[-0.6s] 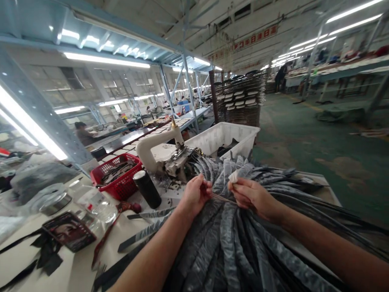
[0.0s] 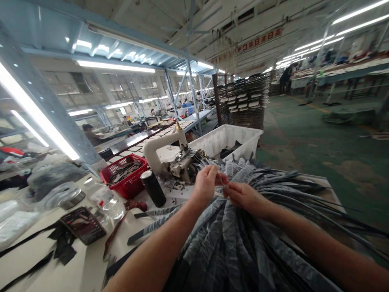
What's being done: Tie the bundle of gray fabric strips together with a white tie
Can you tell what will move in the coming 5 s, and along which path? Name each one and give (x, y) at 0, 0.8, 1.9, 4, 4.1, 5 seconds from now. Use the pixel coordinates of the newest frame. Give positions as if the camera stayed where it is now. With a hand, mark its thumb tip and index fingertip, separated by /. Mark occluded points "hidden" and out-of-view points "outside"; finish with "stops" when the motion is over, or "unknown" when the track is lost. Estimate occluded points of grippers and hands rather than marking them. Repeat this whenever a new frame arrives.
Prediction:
white fabric tie: (221, 187) (232, 179) (232, 174) (228, 195) (232, 198) (232, 193)
left hand: (216, 166)/(219, 175) (235, 200)/(239, 201) (241, 204)/(240, 200) (232, 191)/(230, 197) (233, 196)/(230, 200) (227, 205)/(233, 205)
right hand: (223, 187)/(224, 198) (237, 184)/(234, 193) (234, 176)/(230, 171) (233, 198)/(238, 203) (234, 197)/(240, 202) (236, 199)/(238, 203)

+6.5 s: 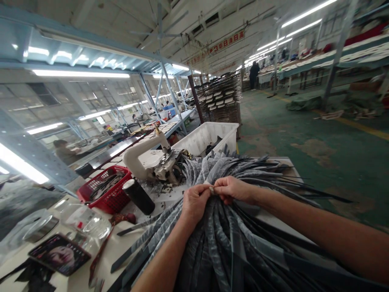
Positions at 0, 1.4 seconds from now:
white fabric tie: (212, 190) (222, 189)
left hand: (211, 190)/(215, 186) (207, 193)/(206, 192)
right hand: (210, 194)/(217, 193) (258, 186)/(250, 181)

